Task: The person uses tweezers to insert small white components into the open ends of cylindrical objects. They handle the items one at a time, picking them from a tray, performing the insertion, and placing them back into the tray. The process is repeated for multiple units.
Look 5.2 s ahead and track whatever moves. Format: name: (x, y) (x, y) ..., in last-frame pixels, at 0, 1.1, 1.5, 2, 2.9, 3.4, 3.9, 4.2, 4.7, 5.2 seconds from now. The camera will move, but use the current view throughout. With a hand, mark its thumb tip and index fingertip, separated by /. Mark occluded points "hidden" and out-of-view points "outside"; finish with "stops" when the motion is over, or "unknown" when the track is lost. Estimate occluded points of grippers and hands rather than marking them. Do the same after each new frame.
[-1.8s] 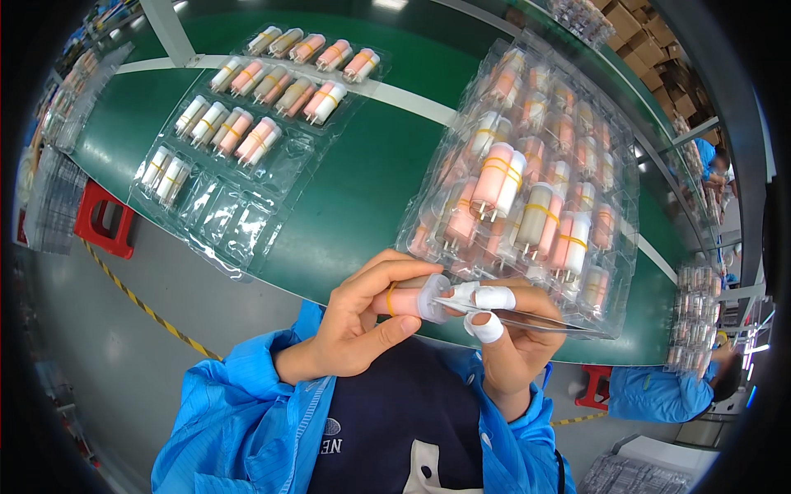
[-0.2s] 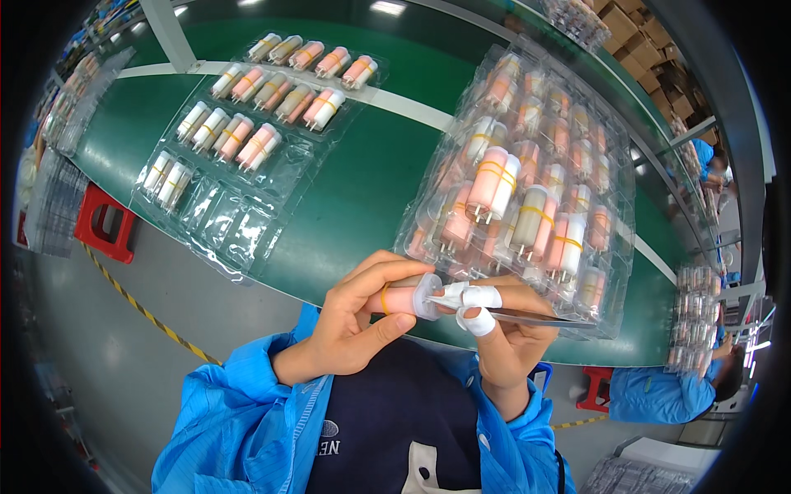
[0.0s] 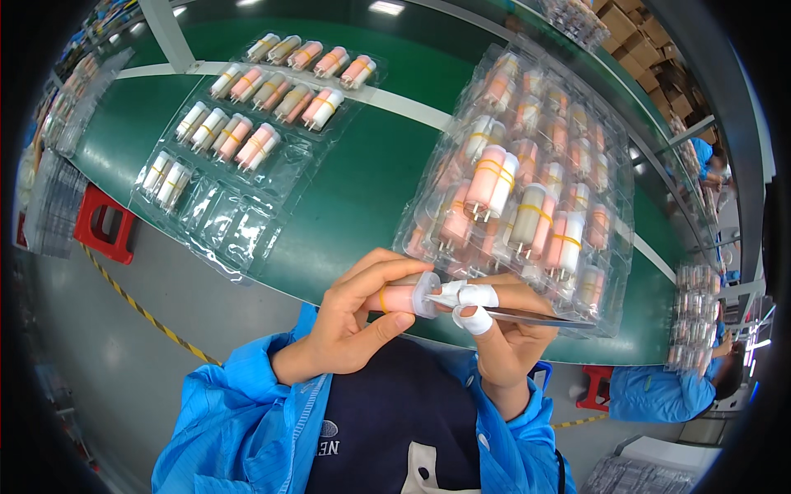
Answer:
rubber-banded bundle of pink, white and grey cylinders: (403, 296) (381, 278) (389, 286) (408, 310) (430, 350) (410, 315) (404, 304) (408, 306) stops
metal tweezers: (507, 314) (443, 334) (479, 337) (486, 356) (506, 333) (487, 338) (470, 345) (525, 337) (503, 328) (502, 327)
left hand: (417, 321)/(430, 266) (390, 301)/(395, 245) (392, 307)/(406, 256) (412, 334)/(433, 292) (435, 373)/(460, 333) (413, 339)/(435, 293) (410, 324)/(427, 278) (415, 328)/(432, 280) stops
right hand: (459, 310)/(465, 293) (421, 331)/(432, 324) (443, 326)/(467, 313) (450, 348)/(465, 337) (472, 334)/(487, 318) (448, 327)/(463, 312) (435, 337)/(441, 325) (492, 343)/(504, 319) (462, 330)/(476, 304) (462, 327)/(471, 305)

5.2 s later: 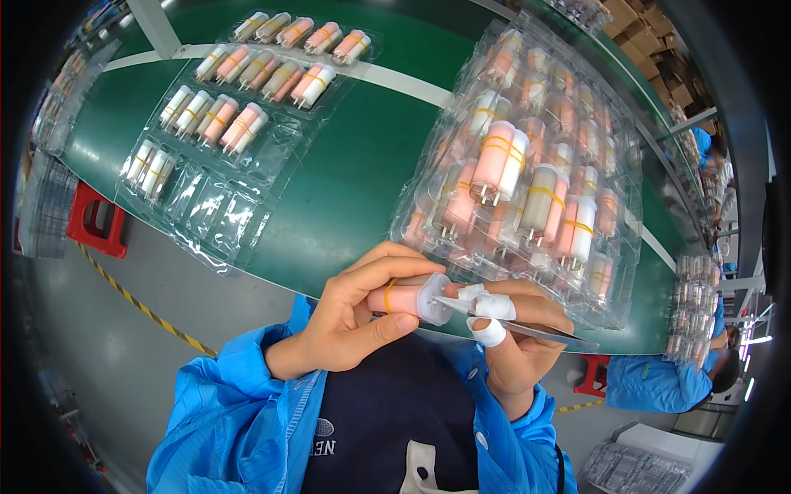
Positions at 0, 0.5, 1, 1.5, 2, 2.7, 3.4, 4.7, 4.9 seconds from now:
metal tweezers: (512, 322) (507, 320) (523, 329) (529, 305) (521, 308) (519, 312) (515, 309) (511, 324) (518, 319)
left hand: (420, 324)/(439, 271) (418, 323)/(435, 270) (419, 329)/(434, 276) (398, 302)/(430, 271) (408, 320)/(431, 266) (409, 329)/(433, 270) (404, 323)/(429, 268) (396, 318)/(415, 262) (414, 329)/(414, 256)
right hand: (467, 322)/(478, 298) (465, 319)/(470, 298) (459, 320)/(460, 305) (480, 313)/(506, 281) (469, 314)/(486, 283) (467, 307)/(481, 282) (465, 305)/(476, 282) (462, 321)/(477, 291) (472, 314)/(487, 289)

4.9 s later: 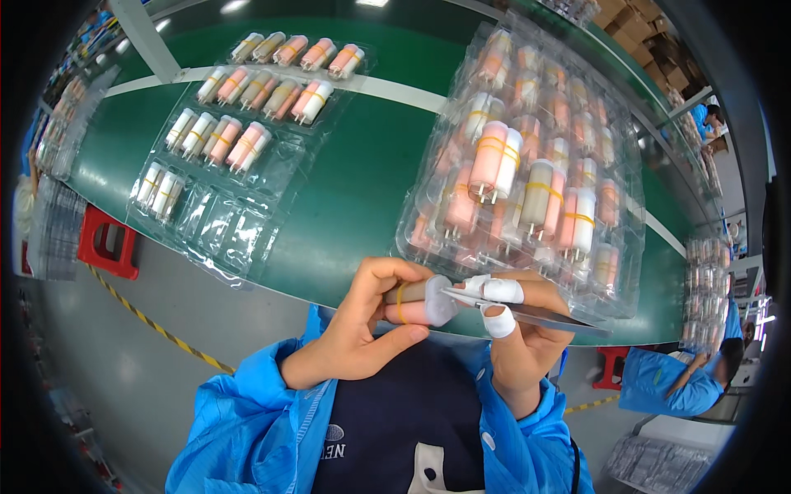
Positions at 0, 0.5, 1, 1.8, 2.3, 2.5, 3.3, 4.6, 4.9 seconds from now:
left hand: (423, 329)/(420, 259) (427, 333)/(432, 279) (426, 334)/(430, 281) (426, 334)/(430, 283) (425, 335)/(429, 285) (425, 330)/(428, 283) (410, 320)/(419, 267) (417, 334)/(418, 279) (418, 331)/(418, 279)
right hand: (478, 311)/(490, 285) (468, 321)/(479, 295) (467, 319)/(474, 298) (467, 316)/(473, 299) (469, 319)/(472, 301) (464, 315)/(465, 299) (481, 307)/(491, 283) (466, 309)/(473, 290) (458, 306)/(465, 289)

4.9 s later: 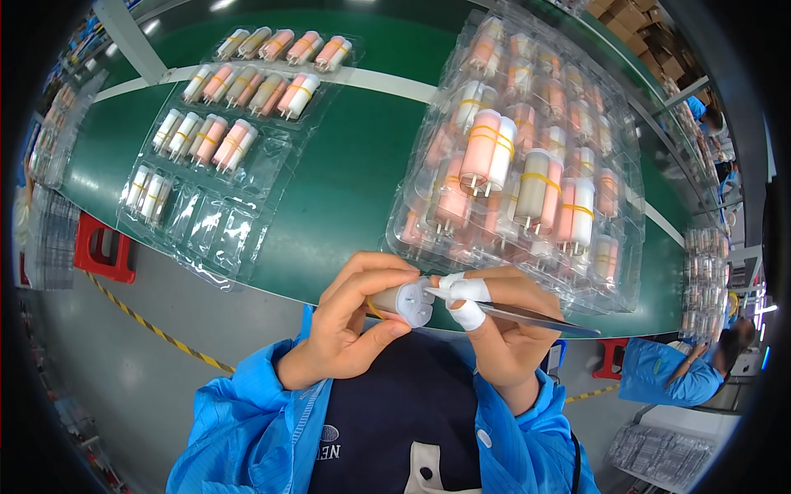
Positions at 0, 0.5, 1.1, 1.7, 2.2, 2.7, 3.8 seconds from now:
metal tweezers: (512, 312) (533, 298) (522, 314) (504, 322) (503, 321) (502, 316) (512, 308)
right hand: (452, 305)/(459, 287) (480, 297)/(486, 278) (471, 319)/(487, 292) (447, 322)/(460, 293) (447, 317)/(457, 295) (444, 311)/(450, 293) (458, 307)/(467, 284)

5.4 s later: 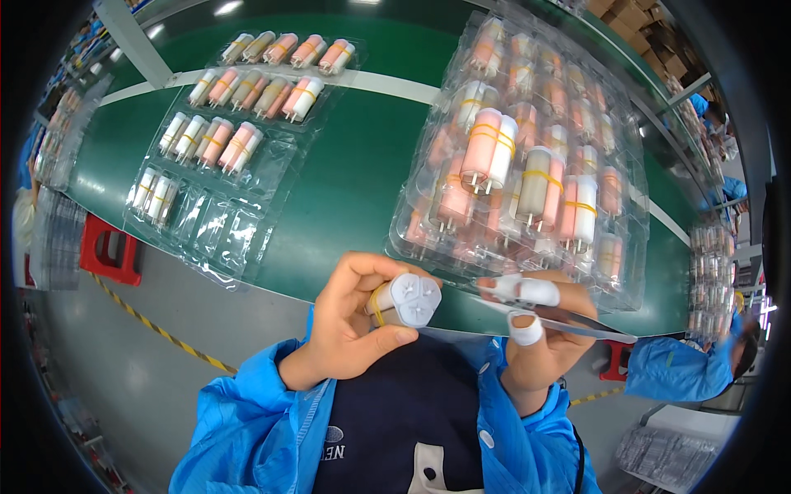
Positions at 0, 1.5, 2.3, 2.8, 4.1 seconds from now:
rubber-banded bundle of pink, white and grey cylinders: (403, 301) (412, 306) (413, 309) (409, 318) (407, 333)
metal tweezers: (549, 317) (529, 329) (537, 334) (537, 327) (518, 326)
left hand: (417, 337)/(401, 272) (432, 322)/(423, 293) (385, 299)/(431, 279) (370, 286)/(437, 303) (396, 324)/(430, 317)
right hand: (494, 313)/(510, 285) (474, 334)/(487, 305) (493, 347)/(510, 308) (492, 330)/(505, 303) (459, 330)/(463, 316)

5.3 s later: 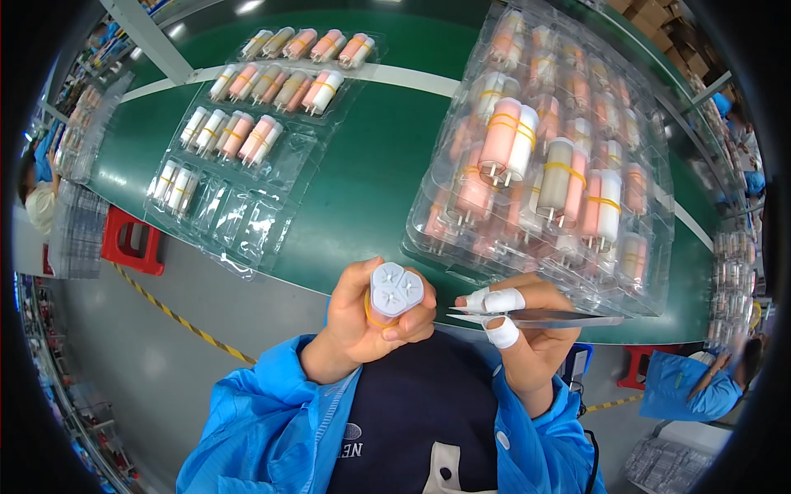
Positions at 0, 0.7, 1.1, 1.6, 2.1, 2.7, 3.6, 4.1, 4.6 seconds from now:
rubber-banded bundle of pink, white and grey cylinders: (392, 295) (396, 292) (400, 293) (411, 299) (411, 291) (411, 294) (413, 303) (544, 55) (534, 61)
metal tweezers: (534, 319) (531, 322) (529, 324) (528, 322) (509, 310) (497, 313) (493, 316) stops
left hand: (368, 253)/(426, 302) (380, 251)/(434, 286) (383, 252)/(437, 280) (373, 262)/(446, 270) (391, 290)/(418, 258) (414, 301)/(399, 256) (433, 319)/(398, 274) (548, 79)/(550, 45) (511, 106)/(513, 81)

